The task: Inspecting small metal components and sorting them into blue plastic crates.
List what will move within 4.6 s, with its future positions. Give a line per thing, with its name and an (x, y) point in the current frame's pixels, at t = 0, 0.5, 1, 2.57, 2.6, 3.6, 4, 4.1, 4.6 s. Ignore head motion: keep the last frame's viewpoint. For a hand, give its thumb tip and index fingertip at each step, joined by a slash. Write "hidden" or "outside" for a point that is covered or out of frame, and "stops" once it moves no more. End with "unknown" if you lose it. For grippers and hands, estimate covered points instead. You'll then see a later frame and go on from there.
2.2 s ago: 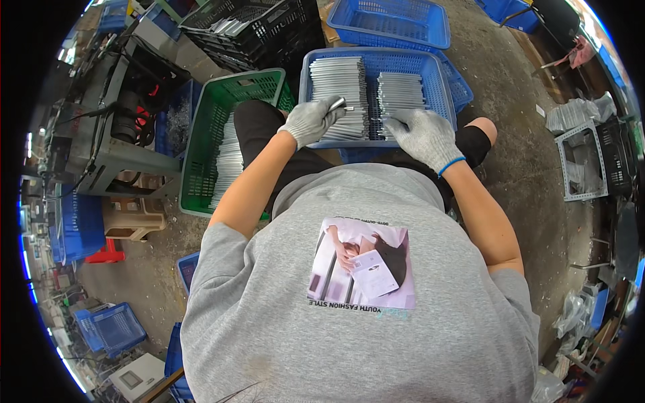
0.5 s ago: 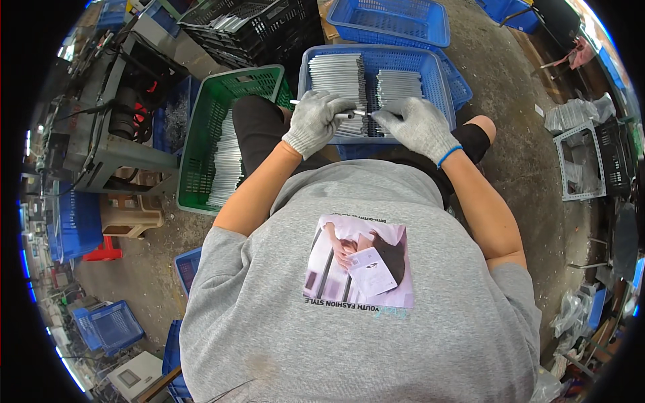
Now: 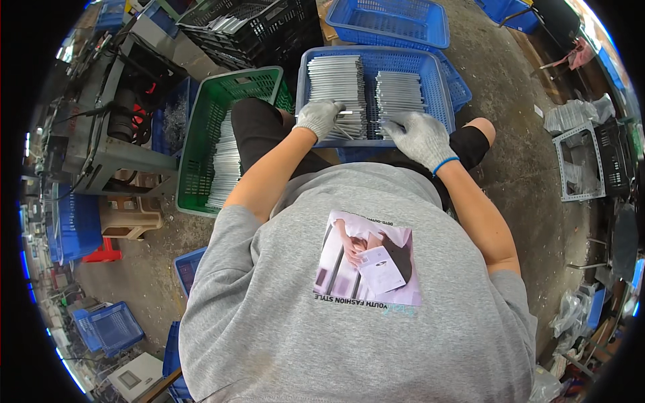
left hand: (339, 113)/(338, 107) (341, 116)/(343, 116) (348, 123)/(350, 119) (352, 127)/(352, 121) (357, 128)/(358, 122) (332, 143)/(337, 108) (328, 109)/(338, 85) (328, 105)/(341, 84) (323, 99)/(339, 77)
right hand: (388, 124)/(398, 132) (389, 126)/(396, 129) (385, 126)/(394, 130) (441, 119)/(445, 121) (444, 117)/(448, 118) (448, 94)/(446, 98) stops

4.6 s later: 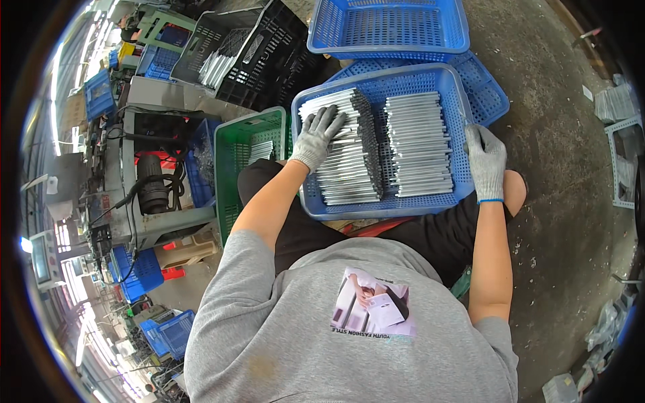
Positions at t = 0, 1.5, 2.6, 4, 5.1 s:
blue plastic crate of metal tubes: (383, 142) (387, 143) (375, 149) (341, 211) (341, 211)
small blue deburring tool: hidden (461, 106) (478, 133) hidden (329, 248)
bundle of silver metal tubes: hidden hidden (417, 150) (379, 184) (286, 228)
left hand: (331, 142)/(341, 115) (428, 185)/(420, 170) (432, 157)/(433, 154) (389, 240)/(404, 206) (280, 235)/(285, 225)
right hand: (468, 130)/(467, 130) (465, 122)/(465, 120) (480, 137)/(468, 142) (422, 174)/(386, 169) (341, 257)/(351, 249)

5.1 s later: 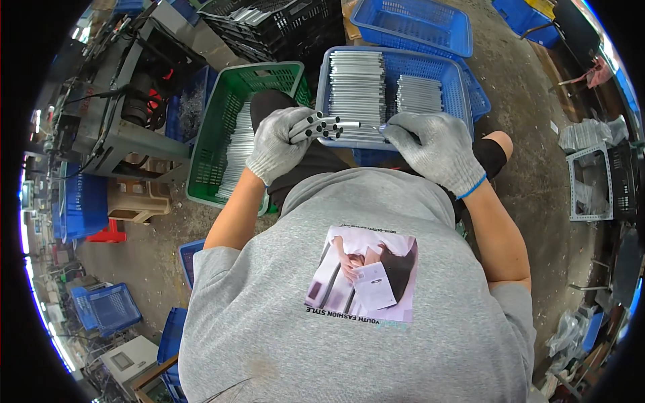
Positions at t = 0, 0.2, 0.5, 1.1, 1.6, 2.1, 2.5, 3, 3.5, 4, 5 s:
small blue deburring tool: (379, 127) (372, 133) (370, 136) (370, 131) (370, 128) (377, 123) (388, 123) (403, 131) (392, 138) (379, 146) (379, 148)
bundle of silver metal tubes: (313, 128) (317, 134) (319, 140) (317, 143) (315, 141) (312, 131) (313, 124) (353, 126) (336, 119) (338, 133) (337, 143)
left hand: (302, 136)/(315, 122) (307, 141)/(319, 125) (315, 144)/(324, 129) (311, 142)/(322, 129) (307, 142)/(322, 129) (308, 140)/(316, 128) (309, 138)/(315, 128) (348, 127)/(349, 120) (339, 130)/(339, 124) (338, 148)/(336, 145) (338, 148)/(342, 136)
right hand: (392, 133)/(398, 133) (388, 134)/(396, 135) (389, 136)/(399, 139) (386, 132)/(394, 137) (385, 129)/(390, 135) (387, 127)/(389, 132) (397, 124)/(398, 131) (410, 136)/(415, 138) (400, 142)/(404, 145) (390, 149)/(397, 151) (392, 150)/(396, 151)

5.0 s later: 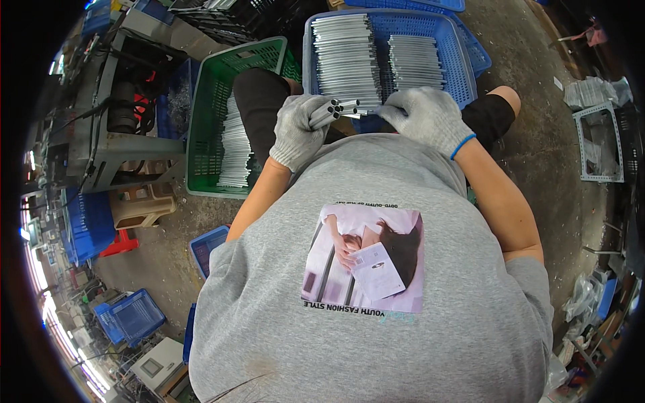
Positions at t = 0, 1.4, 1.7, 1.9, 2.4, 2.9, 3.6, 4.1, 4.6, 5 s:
small blue deburring tool: (375, 112) (378, 109) (376, 110) (383, 106) (381, 110) (393, 100) (379, 103) (377, 110) stops
bundle of silver metal tubes: (329, 112) (338, 98) (341, 105) (343, 106) (341, 104) (355, 85) (331, 97) (333, 105) (335, 113) (334, 112)
left hand: (330, 117)/(333, 104) (339, 113)/(345, 104) (345, 110)/(345, 106) (346, 110)/(342, 106) (345, 109)/(343, 100) (353, 94)/(349, 89) (339, 111)/(342, 101) (339, 116)/(338, 114) (339, 112)/(346, 103) (338, 110)/(345, 102)
right hand: (388, 112)/(394, 113) (390, 107)/(398, 111) (393, 114)/(402, 117) (395, 111)/(403, 115) (391, 112)/(402, 117) (403, 103)/(411, 106) (393, 107)/(401, 110) (390, 109)/(400, 112) stops

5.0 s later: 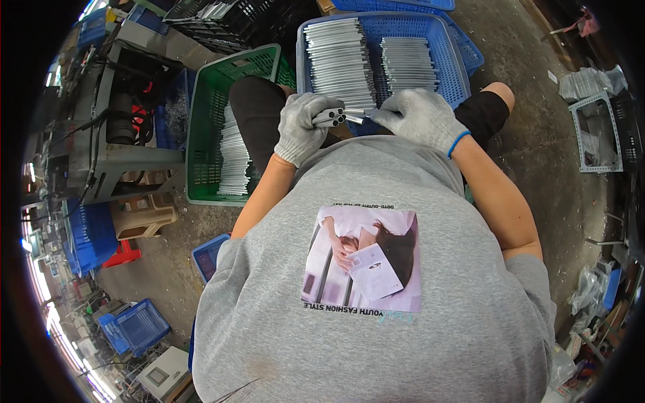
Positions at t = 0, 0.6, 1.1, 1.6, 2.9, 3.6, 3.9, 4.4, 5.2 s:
small blue deburring tool: (368, 114) (391, 102) (375, 108) (374, 113) (389, 104) (376, 105) (372, 109) (372, 109) (385, 100)
bundle of silver metal tubes: (329, 118) (348, 92) (329, 102) (335, 108) (351, 92) (331, 99) (337, 102) (339, 106) (346, 89)
left hand: (333, 116)/(339, 107) (339, 98)/(338, 93) (339, 114)/(341, 105) (341, 118)/(342, 111) (342, 99)/(338, 94) (340, 111)/(341, 105) (343, 116)/(347, 108) (338, 108)/(339, 108) (341, 98)/(345, 94)
right hand: (380, 113)/(392, 119) (399, 105)/(409, 110) (391, 109)/(398, 113) (389, 115)/(397, 118) (399, 104)/(409, 109) (390, 106)/(399, 111) (387, 107)/(397, 110) (386, 112)/(396, 117) (394, 102)/(404, 107)

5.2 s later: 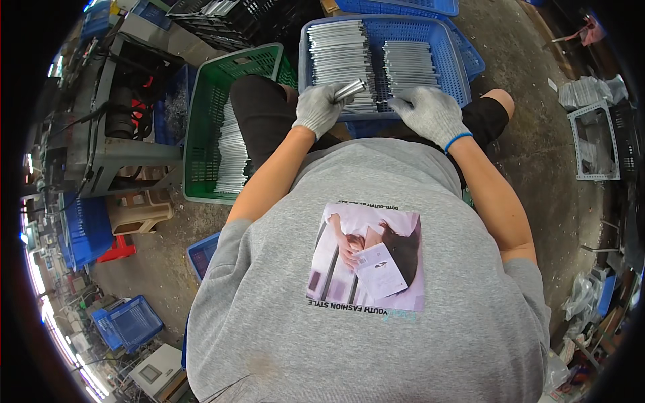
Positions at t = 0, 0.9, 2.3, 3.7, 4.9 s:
small blue deburring tool: (385, 102) (376, 106) (372, 100) (375, 108) (384, 105)
bundle of silver metal tubes: (347, 91) (334, 101) (342, 104) (340, 107) (346, 94)
left hand: (341, 99)/(345, 95) (339, 112)/(345, 102) (340, 104)/(348, 97) (334, 114)/(343, 106) (337, 99)/(341, 94)

